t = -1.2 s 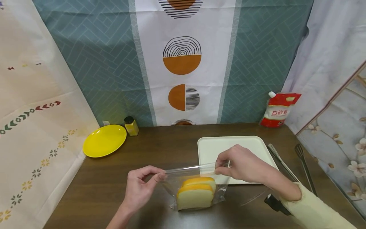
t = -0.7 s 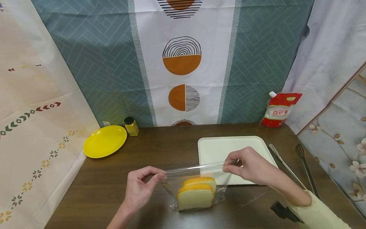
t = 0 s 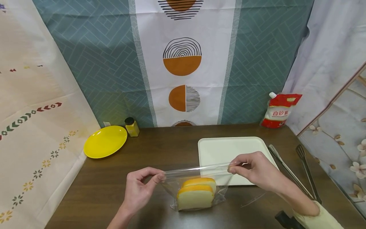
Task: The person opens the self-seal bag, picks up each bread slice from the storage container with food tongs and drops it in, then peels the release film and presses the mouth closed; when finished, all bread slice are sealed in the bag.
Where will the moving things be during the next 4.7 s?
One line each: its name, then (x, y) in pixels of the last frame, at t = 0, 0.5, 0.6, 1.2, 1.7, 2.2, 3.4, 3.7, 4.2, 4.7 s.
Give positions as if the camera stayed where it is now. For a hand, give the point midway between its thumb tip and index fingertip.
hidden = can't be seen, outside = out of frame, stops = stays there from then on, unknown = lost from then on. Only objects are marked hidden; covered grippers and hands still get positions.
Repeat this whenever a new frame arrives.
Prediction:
clear self-seal bag with bread slices: (196, 188) (196, 188) (196, 188) (191, 184) (180, 184) (167, 182) (166, 161) (167, 161) (169, 161) hidden
left hand: (162, 176) (162, 177) (161, 178) (156, 177) (141, 172) (128, 166) (140, 137) (142, 136) (147, 137) unknown
right hand: (228, 172) (229, 174) (229, 174) (226, 171) (213, 168) (195, 164) (186, 136) stops

